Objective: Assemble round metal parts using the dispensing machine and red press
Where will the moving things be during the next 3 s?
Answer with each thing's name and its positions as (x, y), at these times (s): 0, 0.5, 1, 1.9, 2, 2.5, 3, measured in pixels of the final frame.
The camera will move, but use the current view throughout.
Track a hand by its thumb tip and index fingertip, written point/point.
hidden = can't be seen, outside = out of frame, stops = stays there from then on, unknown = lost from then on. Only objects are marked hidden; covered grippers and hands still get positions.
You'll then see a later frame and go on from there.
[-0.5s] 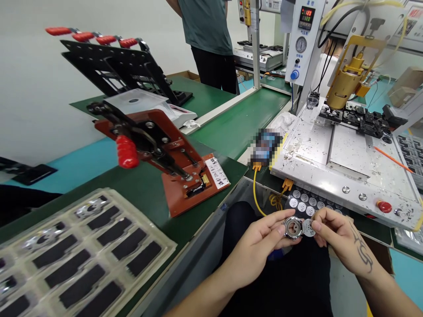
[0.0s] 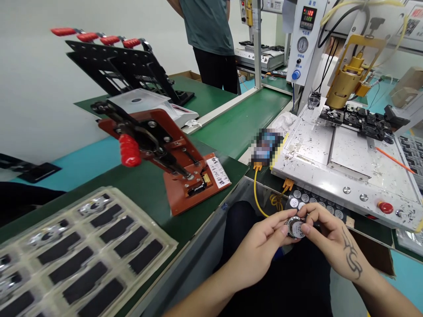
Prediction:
round metal case: (295, 226) (296, 228) (296, 225) (279, 219) (278, 220) (257, 222) (232, 181)
printed round cover disc: (298, 229) (297, 230) (296, 227) (279, 219) (278, 220) (257, 222) (232, 181)
left hand: (293, 225)/(300, 210) (296, 227)/(302, 211) (299, 232)/(303, 211) (284, 225)/(282, 220) (282, 224)/(279, 223) (235, 216)/(235, 208) (20, 20)/(75, 82)
right hand: (302, 224)/(308, 234) (301, 224)/(306, 235) (301, 224)/(308, 233) (282, 220)/(280, 217) (280, 220)/(278, 217) (263, 225)/(247, 213) (230, 190)/(229, 176)

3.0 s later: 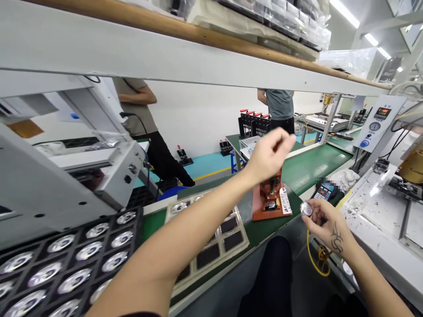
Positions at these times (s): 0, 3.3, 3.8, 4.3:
round metal case: (183, 219) (183, 219) (180, 219) (236, 206)
round metal case with cover: (270, 204) outside hidden hidden
left hand: (292, 138)/(287, 150) outside (182, 215)/(179, 210) (233, 207)/(232, 209)

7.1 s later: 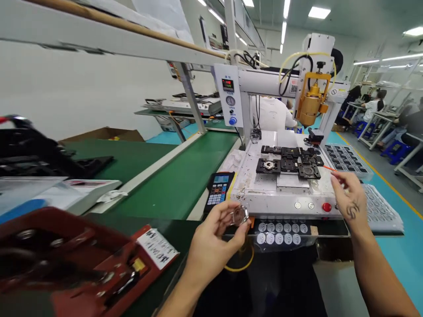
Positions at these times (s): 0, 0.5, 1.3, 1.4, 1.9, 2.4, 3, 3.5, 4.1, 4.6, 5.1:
round metal case: (239, 216) (292, 248) (293, 242) (294, 240) (287, 245) (267, 256) (262, 265) (262, 264) (263, 263) (265, 263) (267, 264)
printed round cover disc: hidden hidden hidden hidden (307, 240) (288, 248) (285, 257) (281, 259) (271, 264) (266, 266) (268, 267)
left hand: (247, 222)/(240, 207) (293, 259)/(293, 241) (294, 253)/(297, 238) (296, 252)/(298, 238) (292, 254)/(287, 238) (265, 258)/(269, 242) (254, 264)/(264, 248) (255, 264)/(264, 247) (257, 263)/(266, 245) (261, 265)/(267, 246) (263, 265)/(271, 247)
right hand: (328, 176)/(327, 175) (311, 234)/(308, 236) (307, 257)/(299, 255) (314, 258)/(307, 257) (307, 237)/(305, 235) (288, 242)/(293, 249) (286, 248)/(292, 259) (281, 251)/(289, 262) (273, 256)/(281, 266) (271, 258)/(278, 269) (271, 259)/(278, 269)

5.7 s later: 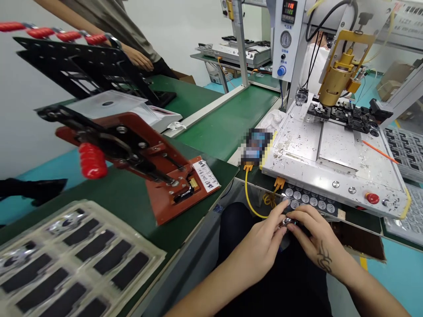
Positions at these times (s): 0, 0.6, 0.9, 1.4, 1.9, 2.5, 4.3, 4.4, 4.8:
red-handled press lever: (93, 161) (93, 161) (93, 161) (93, 161) (93, 161) (93, 161) (93, 161) outside (83, 155)
round metal case: hidden hidden hidden hidden hidden hidden (7, 271) (18, 274) (56, 290)
printed round cover disc: hidden hidden hidden hidden hidden hidden (7, 271) (18, 274) (56, 290)
round metal case: (288, 221) (275, 222) (274, 224) (273, 223) (271, 225) (196, 213) (115, 218) (115, 218) hidden
printed round cover disc: (288, 223) (275, 223) (274, 225) (273, 224) (271, 226) (196, 213) (115, 218) (115, 218) hidden
left hand: (286, 227)/(290, 202) (277, 224)/(279, 223) (276, 225)/(278, 229) (277, 226)/(278, 225) (275, 226)/(274, 229) (150, 179)/(128, 210) (1, 293)/(22, 258) (11, 296)/(29, 258) (54, 313)/(64, 273)
right hand: (292, 224)/(286, 221) (278, 219)/(280, 220) (277, 221)/(280, 224) (276, 221)/(279, 223) (277, 221)/(277, 223) (229, 206)/(217, 188) unknown

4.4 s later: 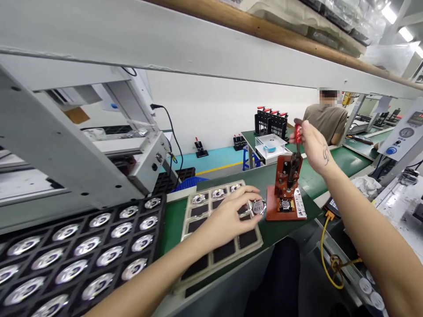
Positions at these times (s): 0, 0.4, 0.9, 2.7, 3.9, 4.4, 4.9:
red-handled press lever: (298, 134) (294, 172) (299, 176) stops
round metal case: (258, 207) (263, 223) (286, 235) outside hidden hidden hidden
printed round cover disc: (258, 207) (263, 223) (286, 235) outside hidden hidden hidden
round metal case: (235, 188) (235, 188) (235, 188) (235, 188) (235, 188) (237, 189) (280, 202)
left hand: (255, 214)/(261, 202) (259, 233)/(267, 217) (285, 244)/(292, 227) outside outside (239, 188)/(237, 183) (275, 201)/(276, 204)
right hand: (304, 125)/(287, 133) (298, 191)/(287, 183) (297, 231)/(287, 229) unknown

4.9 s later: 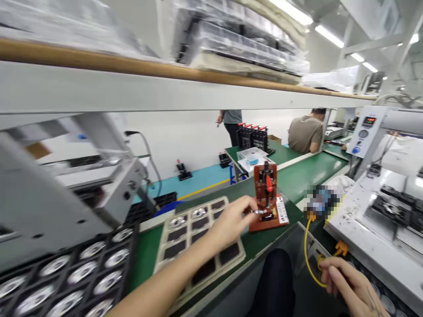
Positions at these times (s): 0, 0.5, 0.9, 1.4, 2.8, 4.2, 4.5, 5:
round metal case: (391, 209) (391, 209) (391, 209) (387, 200) (355, 258) (372, 303) (361, 294) (361, 297)
round metal case: (260, 211) (352, 242) outside outside (393, 203) hidden hidden hidden
printed round cover disc: hidden hidden hidden hidden hidden outside (392, 316) outside
left hand: (254, 210)/(255, 213) (355, 243)/(357, 248) (384, 208)/(393, 192) (398, 199)/(394, 194) (356, 269)/(361, 256) outside/(375, 292) (362, 284)/(366, 283) (358, 284)/(365, 282)
right hand: (329, 268)/(317, 271) (348, 251)/(347, 233) outside outside outside (409, 314)/outside (396, 306)/outside (390, 309)/outside

